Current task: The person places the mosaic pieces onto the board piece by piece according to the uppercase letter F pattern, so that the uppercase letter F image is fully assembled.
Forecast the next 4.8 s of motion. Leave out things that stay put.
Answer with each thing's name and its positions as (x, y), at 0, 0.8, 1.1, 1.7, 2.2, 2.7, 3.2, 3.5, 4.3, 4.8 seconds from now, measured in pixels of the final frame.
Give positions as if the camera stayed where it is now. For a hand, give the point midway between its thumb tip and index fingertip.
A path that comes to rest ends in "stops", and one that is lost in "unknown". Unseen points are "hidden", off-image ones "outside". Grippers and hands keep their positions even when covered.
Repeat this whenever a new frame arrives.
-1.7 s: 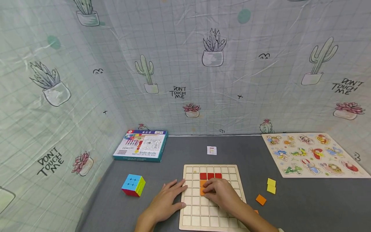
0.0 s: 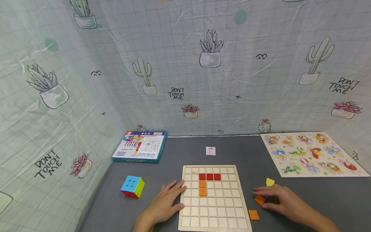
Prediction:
orange square tile: (260, 200) (258, 200) (256, 197) (239, 193) (222, 199) (207, 199) (202, 201) stops
right hand: (256, 201) (257, 203) (256, 201) (237, 196) (220, 203) (205, 203) (201, 204) (201, 204) (201, 205) (206, 201)

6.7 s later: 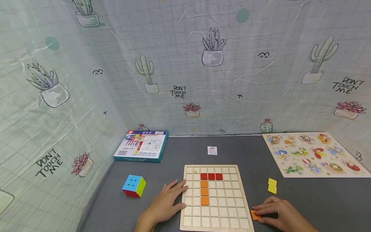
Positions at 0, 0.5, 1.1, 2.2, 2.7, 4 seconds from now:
orange square tile: (256, 215) (249, 204) (228, 203) (205, 210) stops
right hand: (255, 218) (247, 208) (227, 207) (203, 215) (203, 215) (226, 201)

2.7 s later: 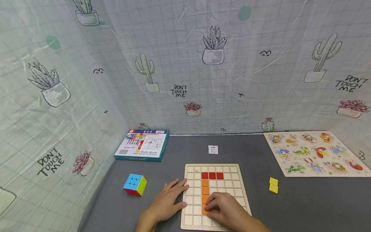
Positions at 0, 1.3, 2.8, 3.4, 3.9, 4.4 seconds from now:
yellow square tile: (274, 182) (274, 182) (273, 181) (272, 184) (267, 183) (254, 184)
right hand: (204, 214) (227, 200) (270, 189) (269, 189) (265, 186) (252, 186)

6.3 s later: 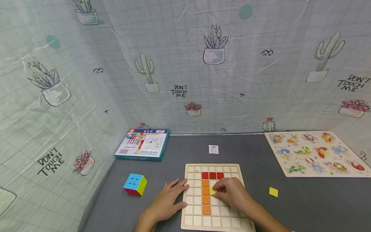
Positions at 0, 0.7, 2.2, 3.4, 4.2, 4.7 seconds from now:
yellow square tile: (274, 192) (274, 192) (274, 192) (273, 192) (273, 188) (261, 183)
right hand: (213, 194) (213, 194) (271, 194) (273, 198) (274, 191) (259, 187)

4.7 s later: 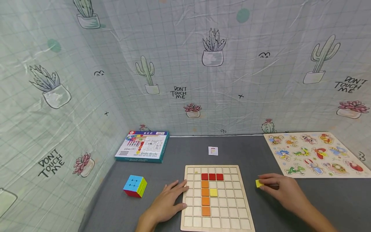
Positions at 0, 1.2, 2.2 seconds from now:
yellow square tile: (260, 184) (222, 192) (221, 192)
right hand: (258, 187) (220, 195) (221, 196)

